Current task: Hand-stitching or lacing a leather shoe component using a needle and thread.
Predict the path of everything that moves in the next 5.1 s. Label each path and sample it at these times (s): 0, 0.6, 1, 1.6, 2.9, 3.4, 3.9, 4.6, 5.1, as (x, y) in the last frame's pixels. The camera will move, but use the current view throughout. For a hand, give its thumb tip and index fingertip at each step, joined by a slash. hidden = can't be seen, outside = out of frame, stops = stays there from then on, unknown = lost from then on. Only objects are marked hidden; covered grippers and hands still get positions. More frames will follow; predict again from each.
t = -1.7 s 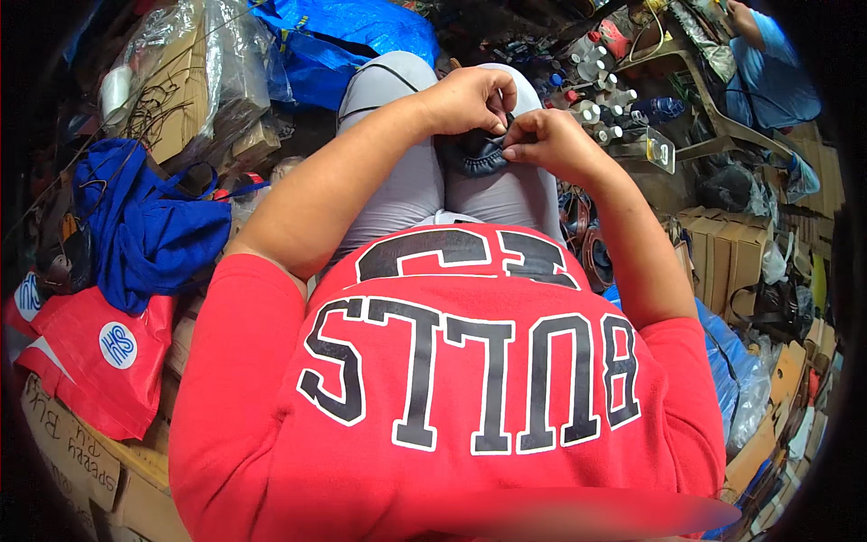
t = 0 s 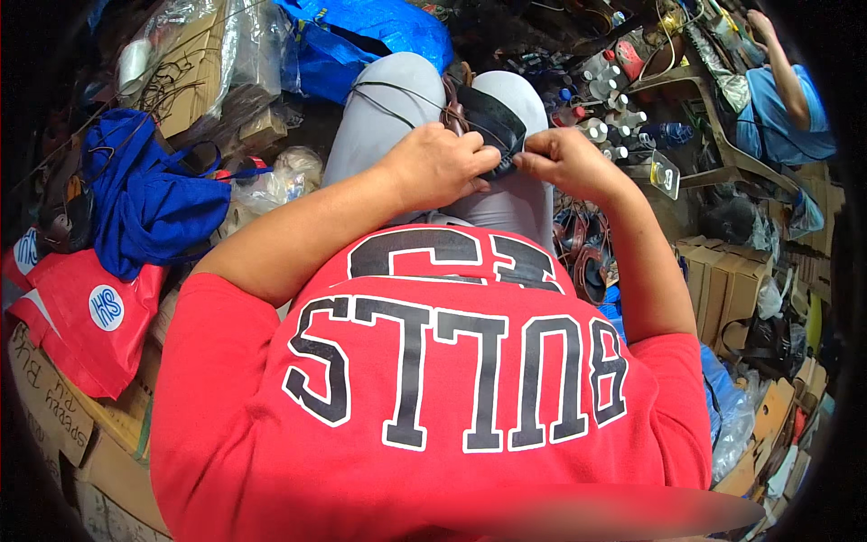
metal stitching needle: hidden (599, 169) (537, 154) (526, 149) (524, 151) (505, 145) (507, 150) stops
long black thread: (393, 92) (536, 153) (530, 156) (524, 154) (371, 86) (371, 83) (374, 87) (380, 84) (387, 82)
left hand: (479, 190)/(480, 164) (493, 139)/(493, 125) (514, 138)/(516, 133) (507, 137)/(519, 136) (504, 144)/(519, 139) (465, 102)/(494, 97) (458, 132)/(470, 125) (476, 142)/(490, 137) (477, 144)/(485, 133)
right hand: (516, 156)/(539, 171) (603, 191)/(618, 216) (552, 166)/(539, 147) (550, 163)/(537, 152) (537, 163)/(527, 153) (534, 163)/(522, 149) (533, 180)/(517, 157) (542, 170)/(515, 149) (522, 165)/(513, 145)

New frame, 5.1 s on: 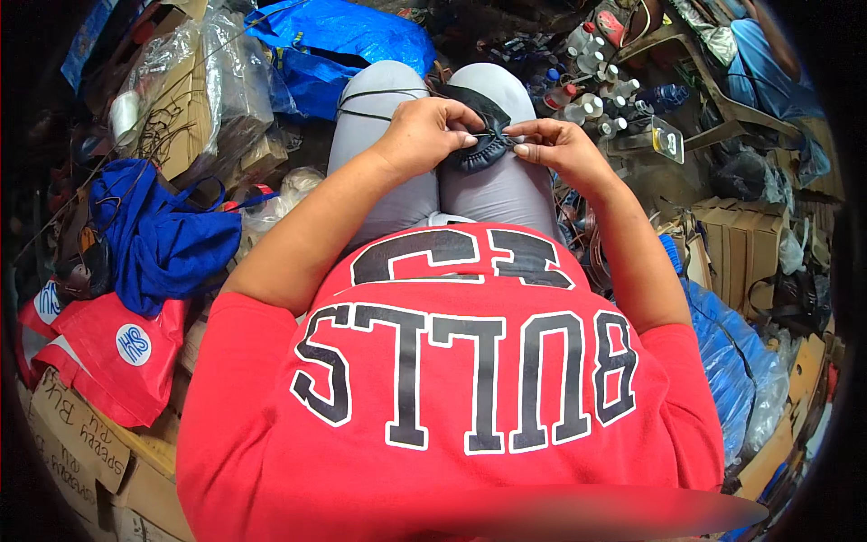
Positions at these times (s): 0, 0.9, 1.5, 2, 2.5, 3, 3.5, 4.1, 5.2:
black leather shoe upper: (478, 131) (483, 132) (481, 130) (469, 127) (469, 127) (469, 127) (469, 127) (472, 139) (467, 151)
metal stitching needle: (505, 138) (528, 156) hidden hidden hidden hidden hidden (518, 123) (503, 149)
long black thread: (371, 95) (380, 91) (375, 92) (391, 92) (396, 119) (406, 131) (390, 129) (528, 141) (348, 113)
left hand: (470, 140)/(476, 129) (478, 133)/(480, 131) (476, 136)/(477, 132) (296, 121)/(292, 124) (333, 142)/(332, 136) (255, 109)/(258, 79) (330, 129)/(330, 142) (494, 130)/(496, 120) (478, 153)/(501, 148)
right hand: (517, 154)/(506, 136) (542, 164)/(547, 162) (524, 139)/(524, 136) (615, 143)/(613, 138) (579, 159)/(569, 152) (658, 209)/(658, 189) (581, 144)/(583, 162) (530, 125)/(524, 118) (529, 144)/(506, 145)

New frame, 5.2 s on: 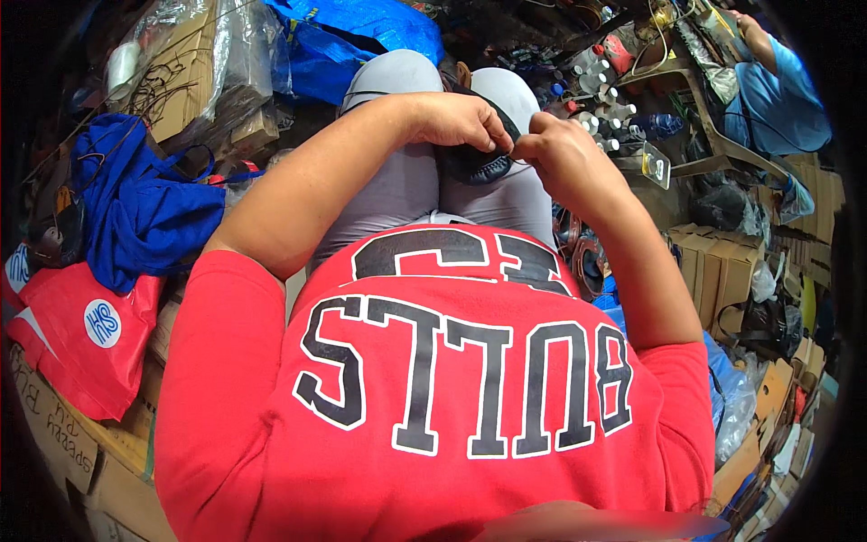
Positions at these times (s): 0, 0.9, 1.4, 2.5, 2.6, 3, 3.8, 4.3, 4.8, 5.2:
black leather shoe upper: (477, 152) (486, 132) (486, 132) (478, 106) (479, 106) (487, 120) (492, 137) (483, 143) stops
metal stitching needle: (513, 154) (538, 158) hidden hidden hidden hidden (578, 158) (529, 154) (527, 150) (521, 147)
long black thread: (363, 95) (464, 142) (537, 132) (364, 87) (365, 88) (387, 86) (542, 155) (376, 73) stops
left hand: (488, 155)/(509, 153) (415, 167)/(423, 144) (426, 15)/(419, 67) (454, 168)/(458, 145) (457, 164)/(460, 141) (487, 184)/(485, 159) (499, 135)/(491, 131) (509, 134)/(516, 132) stops
right hand: (540, 154)/(517, 152) (523, 165)/(523, 141) (601, 107)/(596, 136) (509, 152)/(525, 166) (515, 150)/(526, 166) (520, 130)/(528, 138) (594, 177)/(594, 176) (547, 156)/(535, 148) (531, 161)/(527, 146) (538, 150)/(527, 141)

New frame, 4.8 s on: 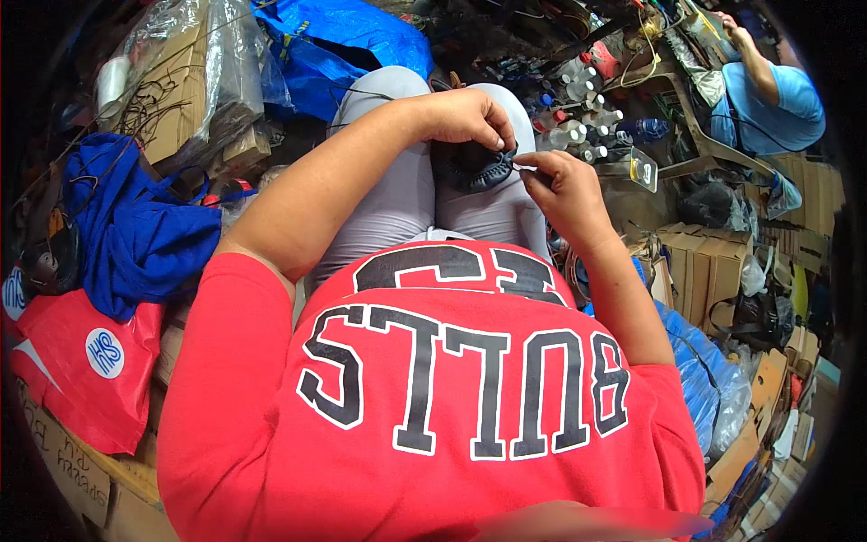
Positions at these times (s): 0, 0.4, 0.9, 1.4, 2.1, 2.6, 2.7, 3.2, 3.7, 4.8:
black leather shoe upper: (477, 161) (477, 162) (488, 164) (486, 159) (492, 154) (489, 155) (489, 155) (486, 164) (493, 156) (509, 158)
long black thread: (366, 95) (369, 95) (381, 90) (376, 89) (387, 96) (390, 87) (391, 87) (391, 86) (395, 86) (532, 172)
left hand: (500, 151)/(509, 149) (496, 151)/(506, 147) (503, 159)/(519, 155) (497, 152)/(507, 143) (458, 156)/(475, 151) (466, 152)/(484, 148) (467, 151)/(486, 149) (483, 147)/(496, 150) (485, 159)/(488, 151) (491, 158)/(492, 153)
right hand: (526, 177)/(521, 162) (531, 165)/(520, 156) (537, 179)/(526, 165) (532, 174)/(526, 160) (528, 191)/(518, 168) (536, 178)/(513, 164) (540, 182)/(513, 165) (531, 178)/(509, 162) (519, 171)/(510, 155) (566, 153)/(568, 147)

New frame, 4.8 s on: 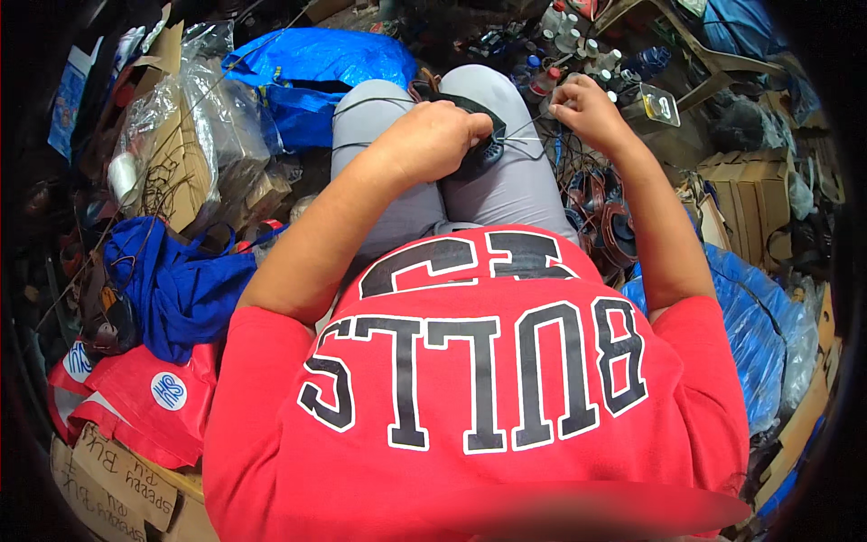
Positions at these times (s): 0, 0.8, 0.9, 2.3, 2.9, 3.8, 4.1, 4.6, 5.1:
black leather shoe upper: (478, 137) (453, 135) (453, 135) (453, 135) (457, 147) (458, 152) (457, 157) (457, 152) (457, 139)
metal stitching needle: hidden hidden hidden hidden (502, 118) (498, 145) (494, 153) (487, 145) (515, 146)
long black thread: (522, 141) (377, 145) (376, 148) (452, 134) (345, 114) (347, 112) (347, 113) (343, 115) (458, 142)
left hand: (472, 141)/(472, 135) (266, 108)/(278, 110) (263, 79)/(281, 82) (397, 137)/(380, 146) (477, 131)/(478, 120) (475, 148)/(491, 137) (471, 155)/(490, 147) (468, 138)/(468, 115) (434, 153)/(430, 139)
right hand: (552, 110)/(554, 103) (598, 73)/(585, 81) (598, 51)/(577, 57) (520, 134)/(530, 148) (514, 119)/(508, 113) (513, 152)/(504, 143) (513, 144)/(498, 144) (510, 144)/(499, 139) (511, 146)/(509, 135)

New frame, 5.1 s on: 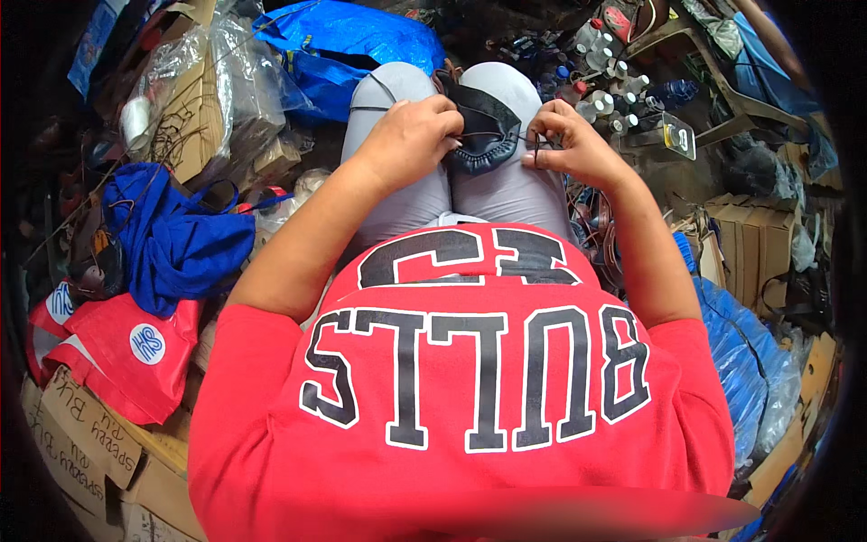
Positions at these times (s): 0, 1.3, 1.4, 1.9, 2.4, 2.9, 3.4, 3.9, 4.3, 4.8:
black leather shoe upper: (482, 130) (486, 124) (485, 126) (488, 111) (492, 122) (492, 142) (488, 144) stops
metal stitching needle: (536, 149) hidden hidden hidden hidden (545, 150) (532, 145) (526, 144) (529, 143) (519, 140)
long black thread: (481, 134) (369, 125) (363, 125) (377, 117) (380, 116) (359, 113) stops
left hand: (455, 140)/(455, 126) (464, 175)/(463, 151) (465, 173)/(460, 152) (503, 184)/(495, 157) (498, 186)/(488, 165) (506, 117)/(513, 109) (512, 130)/(520, 125) (511, 132)/(521, 128) (502, 139)/(520, 131) (498, 137)/(513, 129)
right hand: (533, 148)/(533, 137) (504, 124)/(509, 113) (503, 135)/(521, 132) (521, 135)/(535, 143) (535, 157)/(557, 167) (565, 160)/(553, 148) (554, 153)/(543, 144) (547, 150)/(537, 138) (547, 152)/(532, 142) (528, 151)/(524, 139)

